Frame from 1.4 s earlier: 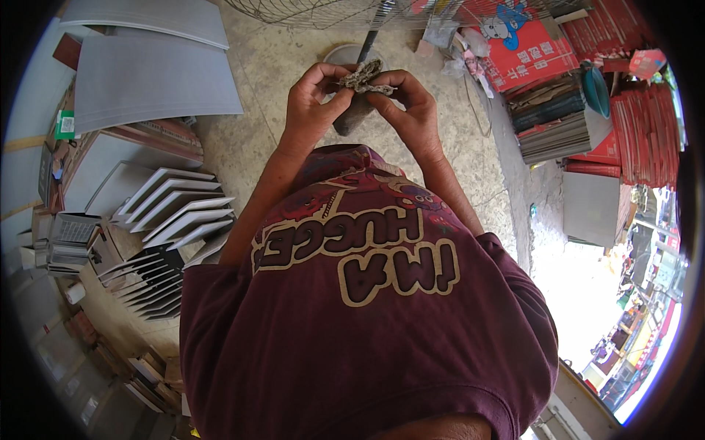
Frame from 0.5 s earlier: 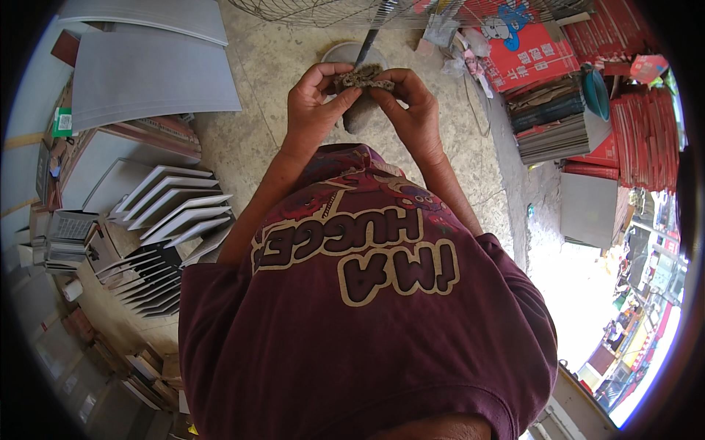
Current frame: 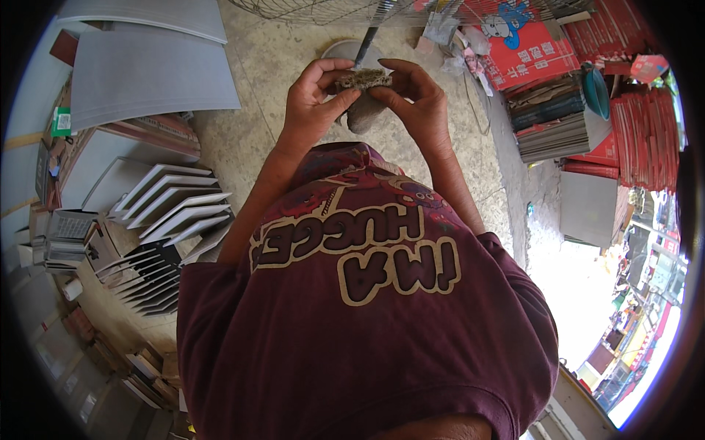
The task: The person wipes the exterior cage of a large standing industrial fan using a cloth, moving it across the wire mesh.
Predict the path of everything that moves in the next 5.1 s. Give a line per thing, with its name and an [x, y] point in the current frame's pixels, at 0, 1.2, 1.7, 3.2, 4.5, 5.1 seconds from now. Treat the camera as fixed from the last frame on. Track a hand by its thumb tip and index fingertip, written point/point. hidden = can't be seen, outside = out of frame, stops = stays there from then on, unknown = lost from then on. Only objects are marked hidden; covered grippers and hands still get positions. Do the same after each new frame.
folded gray-brown cloth: [362, 97] [373, 110] [377, 96] [419, 83] outside outside
left hand: [356, 93]/[349, 63] [366, 103]/[363, 84] [382, 111]/[375, 79] [363, 116]/[359, 107] [312, 43]/[310, 37] [285, 35]/[291, 33]
right hand: [374, 94]/[384, 72] [378, 104]/[387, 79] [386, 83]/[396, 65] [495, 63]/[492, 56] outside outside

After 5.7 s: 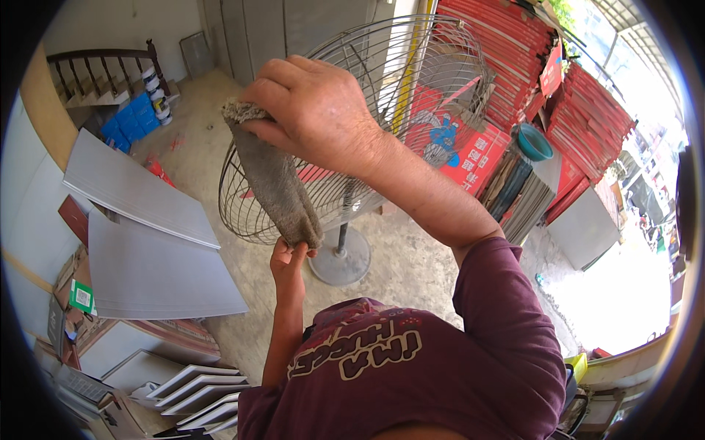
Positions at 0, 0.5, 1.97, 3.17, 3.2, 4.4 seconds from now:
folded gray-brown cloth: [278, 189] [356, 111] [438, 175] [471, 101] [470, 97] [299, 184]
left hand: [303, 242]/[302, 234] [331, 213]/[326, 199] [417, 194]/[412, 193] [486, 78]/[495, 68] [487, 72]/[497, 62] [216, 200]/[207, 190]
right hand: [259, 126]/[258, 100] [391, 32]/[402, 15] [466, 146]/[465, 151] [471, 128]/[464, 128] [471, 127]/[463, 128] [378, 163]/[386, 152]

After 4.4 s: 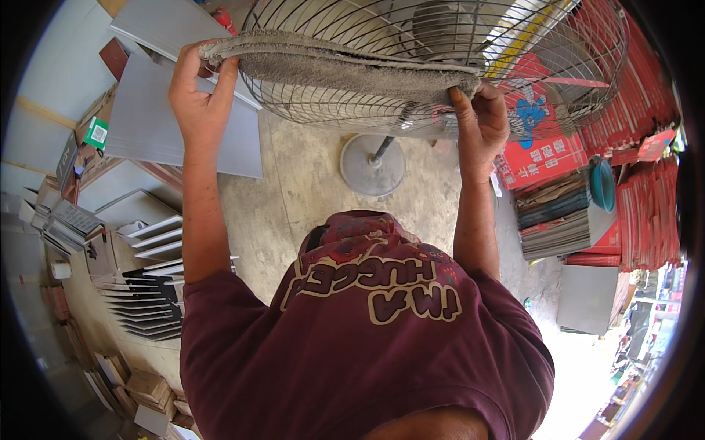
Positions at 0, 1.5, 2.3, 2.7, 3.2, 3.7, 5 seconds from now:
folded gray-brown cloth: [342, 69] [275, 132] [323, 75] [402, 36] [527, 44] [564, 93] [476, 166]
left hand: [232, 57]/[224, 45] [330, 123]/[328, 126] [340, 128]/[347, 122] [359, 122]/[360, 116] [412, 115]/[405, 98] [489, 112]/[483, 99] [503, 155]/[507, 150]
right hand: [452, 93]/[469, 87] [285, 134]/[264, 118] [337, 6]/outside outside [612, 23]/[630, 29] [625, 82]/[629, 80] [466, 175]/[464, 175]

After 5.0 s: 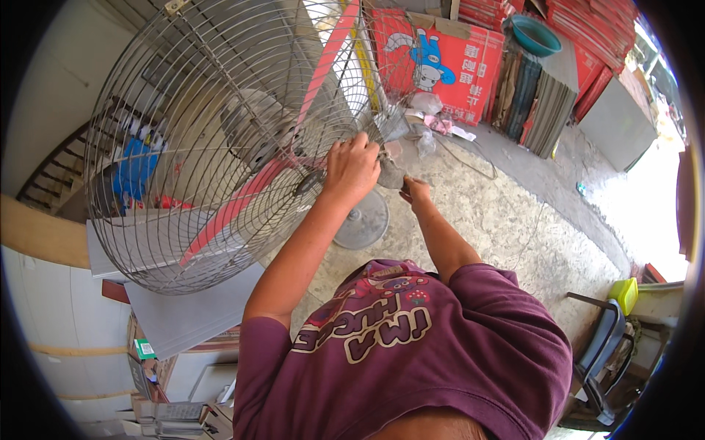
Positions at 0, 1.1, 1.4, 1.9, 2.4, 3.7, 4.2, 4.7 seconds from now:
folded gray-brown cloth: [389, 173] [360, 114] [300, 104] [213, 165] [188, 244] [256, 259] [250, 268] [213, 298]
left hand: [376, 161]/[373, 155] [338, 48]/[341, 36] [218, 58]/[207, 39] [120, 186]/[98, 181] [144, 275]/[123, 276] [247, 284]/[239, 284] [269, 278]/[267, 277] [261, 277]/[259, 271]
right hand: [403, 176]/[403, 177] [342, 151]/[337, 144] [331, 151]/[327, 141] [308, 163]/[309, 141] [279, 188]/[279, 166] [282, 224]/[274, 215] [226, 268]/[209, 269] [178, 307]/[163, 310]

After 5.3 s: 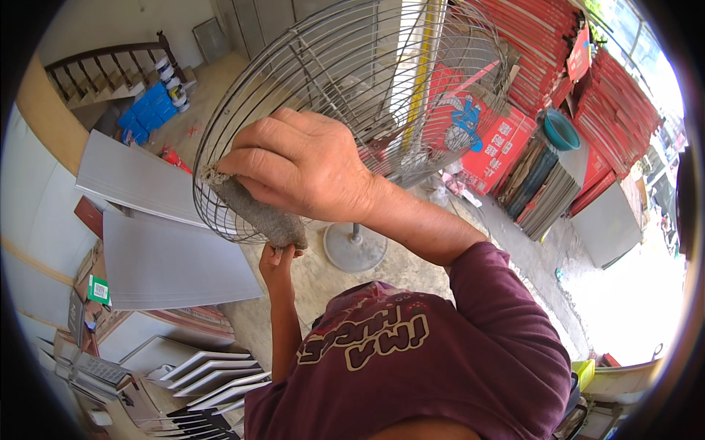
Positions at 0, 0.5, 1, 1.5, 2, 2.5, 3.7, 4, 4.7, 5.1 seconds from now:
folded gray-brown cloth: [262, 213] [311, 148] [386, 111] [437, 111] [463, 126] [442, 163] [477, 111] [451, 95] [339, 134] [297, 197]
left hand: [291, 245]/[287, 237] [304, 237]/[295, 229] [322, 220]/[302, 204] [371, 190]/[362, 169] [426, 165]/[417, 150] [417, 185]/[412, 175] [504, 63]/[516, 59] [465, 50]/[494, 47] [282, 120]/[316, 90] [225, 216]/[227, 200]
right hand: [257, 173]/[236, 164] [350, 66]/[351, 45] [455, 31]/[460, 16] [493, 43]/[499, 30] [510, 81]/[512, 76] [472, 141]/[474, 139] [462, 160]/[463, 153] [449, 157]/[455, 148] [420, 173]/[425, 158] [393, 191]/[392, 175]

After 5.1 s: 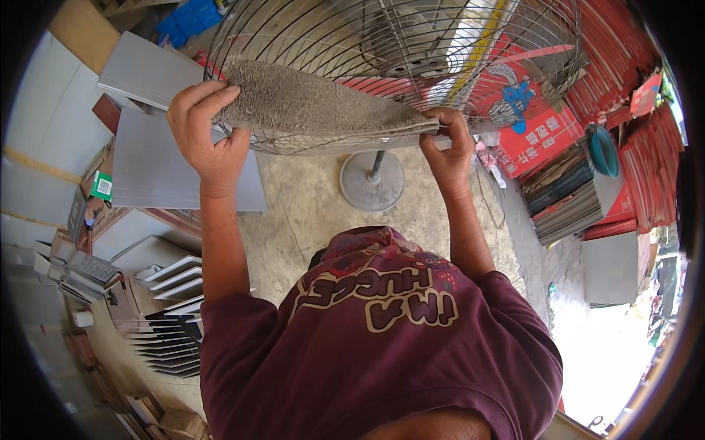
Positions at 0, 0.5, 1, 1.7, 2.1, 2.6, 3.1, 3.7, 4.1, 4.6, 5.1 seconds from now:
folded gray-brown cloth: [319, 107] [306, 143] [337, 168] [273, 140] [298, 102] [406, 48] [515, 73] [525, 110] [484, 141] [519, 145] [526, 114]
left hand: [234, 111]/[236, 91] [244, 148]/[235, 139] [286, 181]/[281, 173] [308, 166]/[303, 152] [314, 157]/[310, 144] [350, 147]/[341, 124] [429, 134]/[424, 120] [485, 132]/[480, 123] [466, 138]/[466, 127] [548, 121]/[559, 118] [573, 87]/[577, 90]
right hand: [427, 132]/[432, 115] [395, 148]/[395, 134] [393, 154]/[395, 140] [260, 99]/[243, 82] [314, 25]/[305, 3] outside [583, 32]/[593, 24] [571, 92]/[572, 89] [508, 139]/[508, 137] [503, 166]/[504, 159] [488, 138]/[492, 134]

